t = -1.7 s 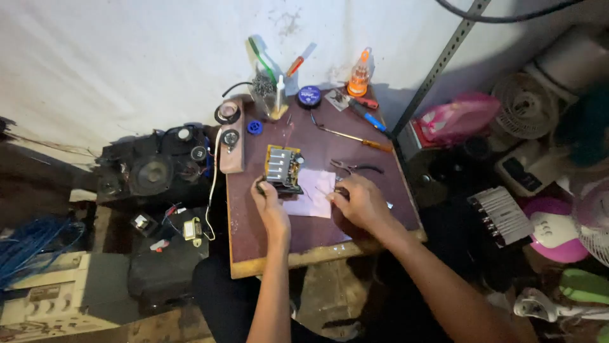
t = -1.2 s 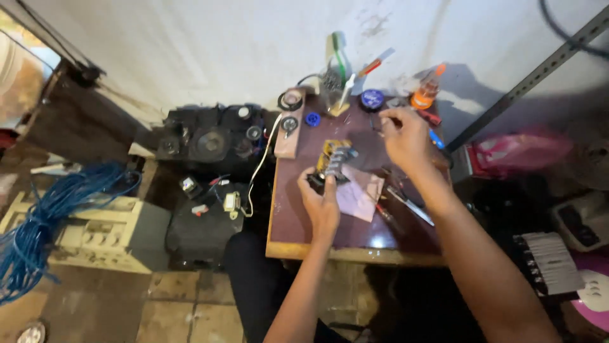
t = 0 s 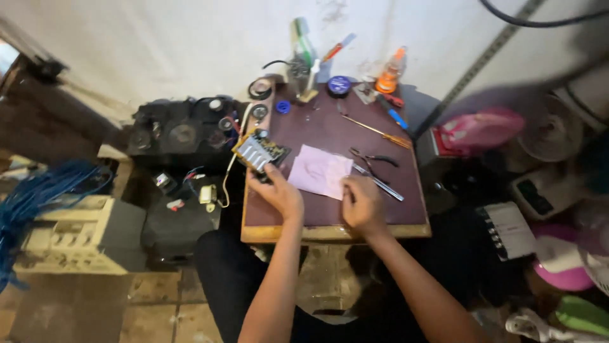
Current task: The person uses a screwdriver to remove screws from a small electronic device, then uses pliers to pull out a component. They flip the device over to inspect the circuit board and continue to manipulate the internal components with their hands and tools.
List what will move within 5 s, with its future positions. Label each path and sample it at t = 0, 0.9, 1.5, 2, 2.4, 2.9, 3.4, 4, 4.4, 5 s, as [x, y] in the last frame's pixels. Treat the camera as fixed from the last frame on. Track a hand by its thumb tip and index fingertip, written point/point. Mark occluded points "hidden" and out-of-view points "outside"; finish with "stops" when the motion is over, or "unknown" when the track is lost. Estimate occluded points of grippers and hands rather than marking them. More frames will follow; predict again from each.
circuit board with heatsink and black panel: [260, 154] [291, 146] [318, 148] [322, 163] [328, 165] [326, 168] [324, 172] [326, 176] stops
small black screwdriver with red band: hidden hidden hidden [355, 182] [365, 186] [372, 189] [368, 192] [356, 188] stops
left hand: [266, 164]/[249, 167] [291, 157]/[274, 151] [316, 161]/[302, 153] [329, 178]/[314, 169] [333, 177]/[322, 169] [326, 182]/[316, 173] [324, 187]/[318, 177] [333, 194]/[322, 177] [331, 193]/[322, 174] [327, 197]/[319, 175]
right hand: [345, 188]/[340, 184] [324, 202]/[331, 178] [338, 191]/[348, 179] [351, 184]/[352, 175] [355, 182]/[360, 178] [361, 186]/[364, 181] [360, 191]/[362, 184] [359, 192]/[361, 190] [358, 203]/[362, 195] [362, 192]/[367, 193]

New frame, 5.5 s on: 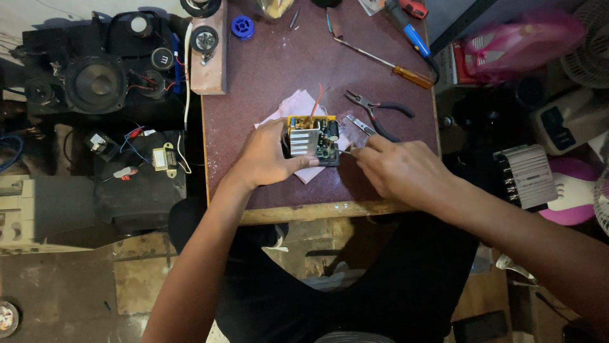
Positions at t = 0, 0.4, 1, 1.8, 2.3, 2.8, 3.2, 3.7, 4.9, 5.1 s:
circuit board with heatsink and black panel: [313, 141] [313, 141] [315, 142] [314, 142] [314, 141] [316, 143] [314, 141] [314, 140] [303, 116] [302, 111]
small black screwdriver with red band: [349, 152] [349, 152] [344, 153] [355, 154] [348, 154] [348, 150] [351, 154] [362, 151] [370, 134] [375, 135]
left hand: [318, 167]/[303, 135] [319, 166]/[305, 137] [319, 166]/[306, 137] [319, 167]/[302, 140] [320, 168]/[303, 139] [317, 167]/[307, 136] [320, 166]/[302, 141] [318, 163]/[305, 133] [308, 136]/[282, 76] [301, 129]/[285, 90]
right hand: [360, 164]/[364, 162] [359, 164]/[367, 166] [353, 166]/[360, 165] [357, 164]/[361, 161] [356, 169]/[364, 171] [354, 162]/[354, 157] [356, 165]/[363, 162] [359, 158]/[360, 154] [360, 132]/[369, 124] [362, 134]/[366, 123]

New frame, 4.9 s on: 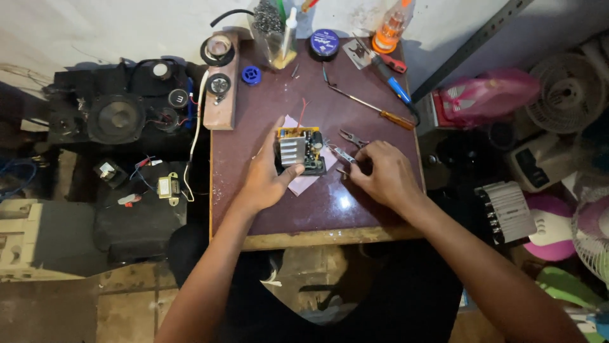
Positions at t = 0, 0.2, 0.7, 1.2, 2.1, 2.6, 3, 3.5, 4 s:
circuit board with heatsink and black panel: [301, 151] [300, 147] [313, 150] stops
small black screwdriver with red band: [361, 168] [365, 168] [342, 178] [330, 175] hidden hidden hidden hidden hidden
left hand: [305, 168]/[283, 117] [299, 162]/[286, 128] [311, 139]/[303, 129] [309, 139]/[302, 130] [314, 144]/[302, 132] stops
right hand: [351, 166]/[360, 160] [353, 168]/[356, 158] [349, 188]/[349, 185] [340, 190]/[330, 171] [344, 193]/[339, 176] [344, 193]/[340, 183] [343, 192]/[344, 191] [346, 195]/[337, 171] [345, 190]/[338, 174]

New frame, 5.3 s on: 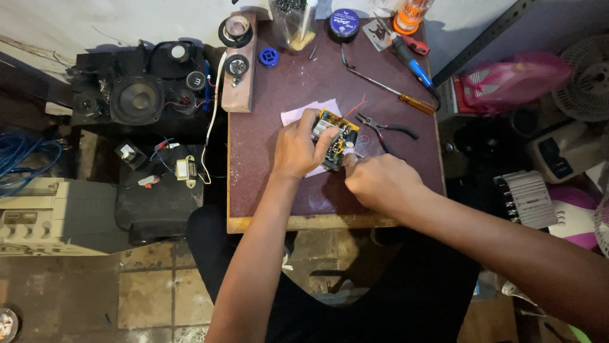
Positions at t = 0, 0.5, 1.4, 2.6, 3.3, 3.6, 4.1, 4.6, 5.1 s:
circuit board with heatsink and black panel: [335, 139] [335, 139] [333, 137] [333, 139] [333, 138] [329, 134] [326, 132] [325, 129] [320, 123]
small black screwdriver with red band: hidden hidden hidden hidden [354, 160] [354, 159] [347, 152] [350, 148] [353, 144]
left hand: [335, 132]/[320, 118] [336, 132]/[320, 118] [331, 127]/[318, 115] [334, 130]/[318, 117] [328, 126]/[319, 116] [323, 123]/[316, 113] [319, 117]/[311, 111] [319, 114]/[311, 109] [316, 103]/[308, 105]
right hand: [357, 177]/[357, 169] [359, 177]/[356, 168] [359, 174]/[348, 153] [360, 177]/[369, 183] [359, 167]/[368, 181] [361, 167]/[358, 172] [361, 162]/[352, 154] [349, 153]/[344, 145] [358, 147]/[356, 147]

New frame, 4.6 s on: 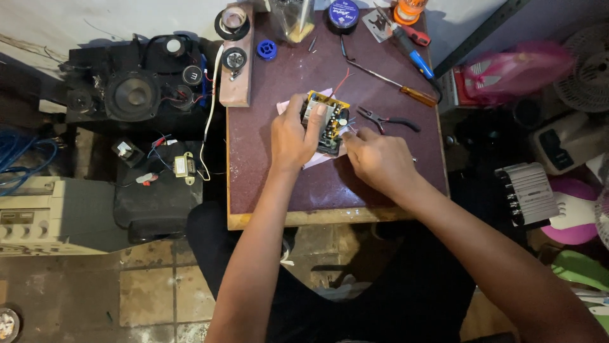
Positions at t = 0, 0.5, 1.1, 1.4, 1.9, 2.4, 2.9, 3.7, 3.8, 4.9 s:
circuit board with heatsink and black panel: [326, 123] [321, 117] [307, 105] [314, 128] [328, 142] [332, 145] [357, 147] [276, 124] [285, 123] [305, 126]
small black screwdriver with red band: [351, 142] [354, 137] [374, 122] [384, 120] [405, 136] [406, 132] [368, 136] [339, 140] [343, 126] hidden
black-handled pliers: [385, 121] [385, 121] [385, 121] [385, 121] [385, 121] [385, 121] [385, 121] [385, 121] [385, 121] [359, 134]
left hand: [320, 107]/[311, 102] [316, 96]/[309, 98] [288, 107]/[278, 103] [318, 140]/[306, 134] [333, 159]/[316, 135] [354, 180]/[308, 133] [397, 170]/[338, 160] [260, 121]/[254, 116] [268, 117]/[263, 112] [303, 113]/[292, 106]
right hand: [350, 146]/[345, 139] [360, 140]/[358, 140] [347, 128]/[353, 104] [348, 122]/[353, 90] [365, 131]/[371, 99] [373, 122]/[372, 97] [391, 115]/[376, 115] [335, 150]/[336, 125] [340, 134]/[340, 115] [362, 141]/[359, 131]

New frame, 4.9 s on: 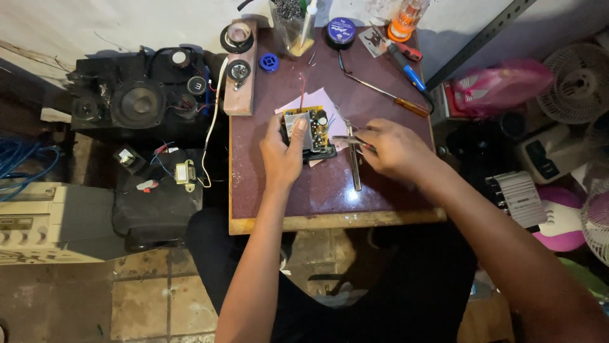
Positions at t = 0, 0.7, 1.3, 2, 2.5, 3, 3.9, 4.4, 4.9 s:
black-handled pliers: [358, 142] [357, 145] [344, 147] [342, 147] [354, 147] [347, 148] [348, 150] [347, 147] [345, 153]
left hand: [305, 121]/[295, 114] [304, 123]/[299, 117] [288, 117]/[287, 115] [285, 118]/[285, 117] [298, 120]/[294, 117] [291, 117]/[291, 121] [293, 121]/[289, 118] [301, 122]/[294, 118] [304, 123]/[297, 118]
right hand: [361, 149]/[357, 140] [357, 153]/[358, 147] [345, 151]/[344, 148] [341, 152]/[339, 146] [357, 154]/[351, 143] [348, 156]/[347, 148] [348, 156]/[346, 145] [353, 151]/[355, 144] [346, 161]/[358, 158]

